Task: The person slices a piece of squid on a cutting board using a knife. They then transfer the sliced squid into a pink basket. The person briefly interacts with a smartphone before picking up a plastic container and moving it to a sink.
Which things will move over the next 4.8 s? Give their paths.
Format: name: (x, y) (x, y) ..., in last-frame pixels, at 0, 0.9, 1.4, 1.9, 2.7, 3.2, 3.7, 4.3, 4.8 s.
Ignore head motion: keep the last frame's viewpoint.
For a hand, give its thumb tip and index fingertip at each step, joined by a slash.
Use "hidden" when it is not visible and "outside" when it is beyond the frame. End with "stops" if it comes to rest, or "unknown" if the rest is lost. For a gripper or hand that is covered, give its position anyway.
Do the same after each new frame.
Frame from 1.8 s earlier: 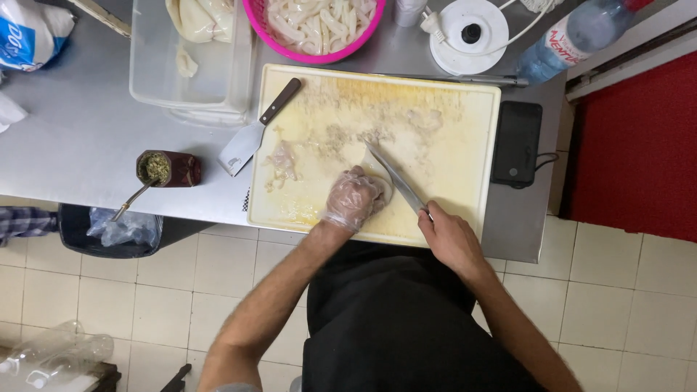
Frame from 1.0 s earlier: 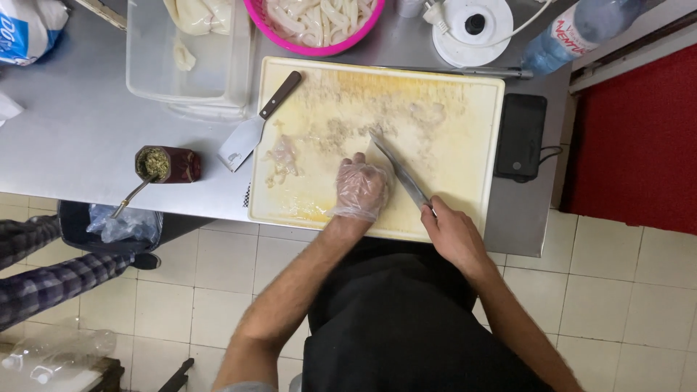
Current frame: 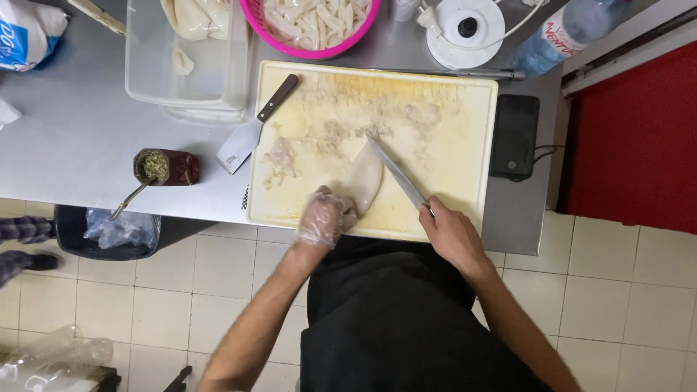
long kitchen knife: (406, 184) (406, 185) (402, 189) (397, 241) (408, 239) (395, 236) (390, 229) (376, 231) (368, 234)
squid tube: (365, 180) (365, 176) (362, 179) (361, 175) (359, 177) (358, 178) (358, 176) (351, 174) (352, 175)
left hand: (358, 218)/(349, 216) (352, 206)/(347, 208) (355, 213)/(354, 214) (347, 216)/(349, 216) (341, 221)/(340, 229) (339, 226)/(337, 230) (335, 224)/(332, 234) (294, 207)/(294, 206) (292, 210)/(292, 208)
right hand: (419, 209)/(426, 219) (419, 210)/(426, 219) (420, 215)/(429, 229) (424, 262)/(437, 276) (435, 266)/(454, 287) (419, 258)/(434, 275) (409, 249)/(422, 260) (403, 253)/(418, 264) (397, 254)/(410, 261)

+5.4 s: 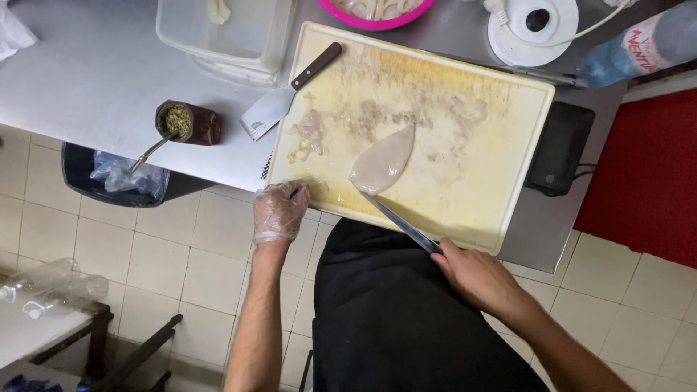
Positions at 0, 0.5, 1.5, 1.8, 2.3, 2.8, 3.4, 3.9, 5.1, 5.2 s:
long kitchen knife: (411, 231) (425, 222) (472, 167) (472, 173) (477, 169) (412, 181) (438, 152) (420, 161) (451, 137) (446, 139)
squid tube: (384, 161) (384, 161) (383, 156) (383, 166) (411, 129) (387, 149) (384, 153) (390, 151) stops
left hand: (303, 189)/(302, 185) (300, 131)/(313, 104) (374, 121)/(369, 126) (402, 143)/(400, 140) (381, 154)/(383, 146) (357, 191)/(353, 187) (359, 190)/(355, 190) (360, 198)/(356, 200) (399, 155)/(413, 139) (389, 165)/(409, 143)
right hand: (438, 257)/(447, 268) (452, 249)/(464, 264) (492, 199)/(494, 218) (492, 205)/(491, 225) (493, 201)/(489, 221) (440, 200)/(446, 211) (460, 177)/(465, 194) (443, 188)/(445, 196) (476, 161)/(478, 181) (471, 163)/(474, 180)

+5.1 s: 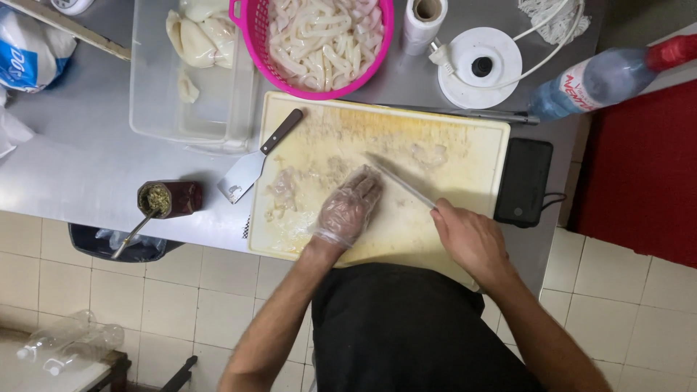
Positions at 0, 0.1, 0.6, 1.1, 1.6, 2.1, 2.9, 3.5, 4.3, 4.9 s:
long kitchen knife: (412, 189) (408, 191) (418, 192) (436, 197) (430, 197) (429, 215) (416, 214) (387, 241) (399, 235) (431, 206)
squid tube: (359, 196) (359, 196) (352, 200) (380, 205) (377, 205) (377, 206) (376, 205) (378, 207) (383, 204) (389, 195)
left hand: (370, 204)/(382, 187) (362, 214)/(379, 192) (345, 205)/(357, 191) (371, 201)/(386, 188) (373, 198)/(388, 189) (364, 211)/(374, 198) (389, 212)/(400, 204) (347, 247)/(352, 240) (352, 244)/(355, 241) (389, 216)/(400, 205)
right hand: (436, 212)/(444, 227) (432, 214)/(439, 227) (436, 216)/(446, 230) (450, 222)/(461, 239) (444, 224)/(454, 240) (444, 243)/(451, 258) (431, 246)/(437, 251) (414, 265)/(419, 271) (424, 267)/(431, 259) (452, 242)/(448, 238)

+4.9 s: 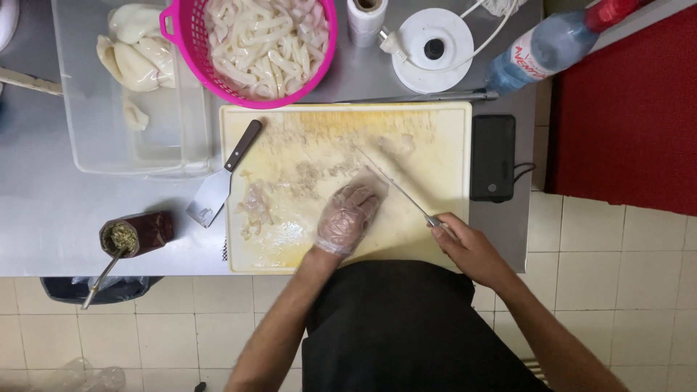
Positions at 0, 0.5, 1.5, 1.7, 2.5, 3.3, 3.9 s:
long kitchen knife: (407, 197) (402, 200) (411, 198) (405, 212) (419, 196) (399, 199) (425, 215)
left hand: (368, 213)/(377, 200) (361, 216)/(365, 210) (360, 208)/(374, 188) (354, 224)/(356, 215) (353, 230)/(354, 228) (373, 203)/(384, 192) (377, 208)/(384, 206)
right hand: (432, 230)/(429, 226) (436, 230)/(437, 243) (442, 228)/(438, 246) (435, 236)/(433, 255) (445, 229)/(450, 244) (426, 228)/(435, 241) (446, 246)/(454, 259)

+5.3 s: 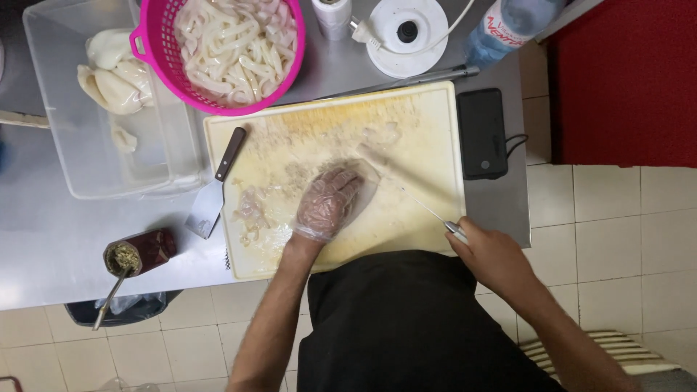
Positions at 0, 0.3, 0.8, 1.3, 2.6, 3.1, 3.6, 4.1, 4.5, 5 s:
long kitchen knife: (425, 207) (411, 206) (426, 209) (410, 194) (417, 213) (398, 209) (411, 211) (400, 196) (390, 192) (398, 200)
left hand: (355, 196)/(361, 183) (352, 199)/(359, 186) (350, 203)/(358, 192) (353, 211)/(360, 198) (363, 197)/(365, 190) (361, 203)/(368, 197) (359, 200)/(364, 195) (358, 207)/(364, 202) stops
right hand: (444, 236)/(458, 242) (434, 233)/(448, 239) (454, 236)/(466, 235) (436, 227)/(450, 231) (445, 243)/(455, 239) (424, 237)/(437, 238) (445, 248)/(456, 243) (432, 230)/(442, 232) (424, 225)/(435, 227) (428, 231)/(442, 235)

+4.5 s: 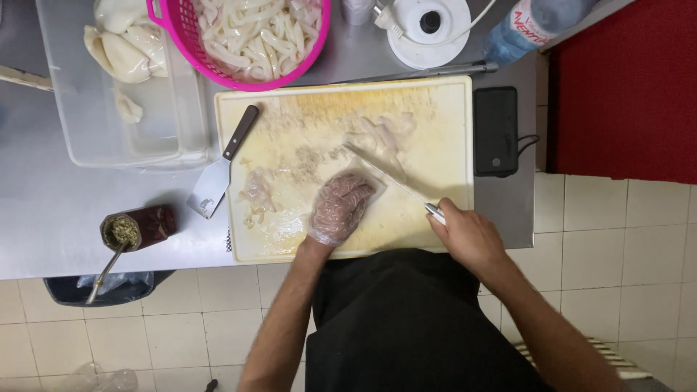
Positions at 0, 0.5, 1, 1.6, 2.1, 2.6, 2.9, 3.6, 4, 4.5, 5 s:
long kitchen knife: (399, 183) (405, 192) (397, 194) (393, 203) (420, 225) (392, 209) (392, 205) (385, 207) (417, 232) (387, 220) (353, 185)
squid tube: (360, 186) (358, 188) (358, 191) (354, 194) (357, 197) (353, 201) (352, 199) (351, 203) (350, 206) (343, 210) (342, 209)
left hand: (367, 194)/(373, 189) (365, 195)/(371, 190) (356, 195)/(363, 192) (372, 195)/(374, 192) (371, 197)/(372, 196) (369, 198)/(373, 197) (368, 198)/(372, 195) (365, 202)/(372, 200) stops
right hand: (432, 218)/(442, 221) (435, 225)/(447, 229) (423, 229)/(435, 234) (417, 234)/(431, 239) (445, 260)/(454, 262) (419, 243)/(428, 244) (419, 239)/(427, 237) (414, 244)/(424, 249) (448, 269)/(458, 272) (417, 250)/(426, 262) (372, 215)/(389, 224)

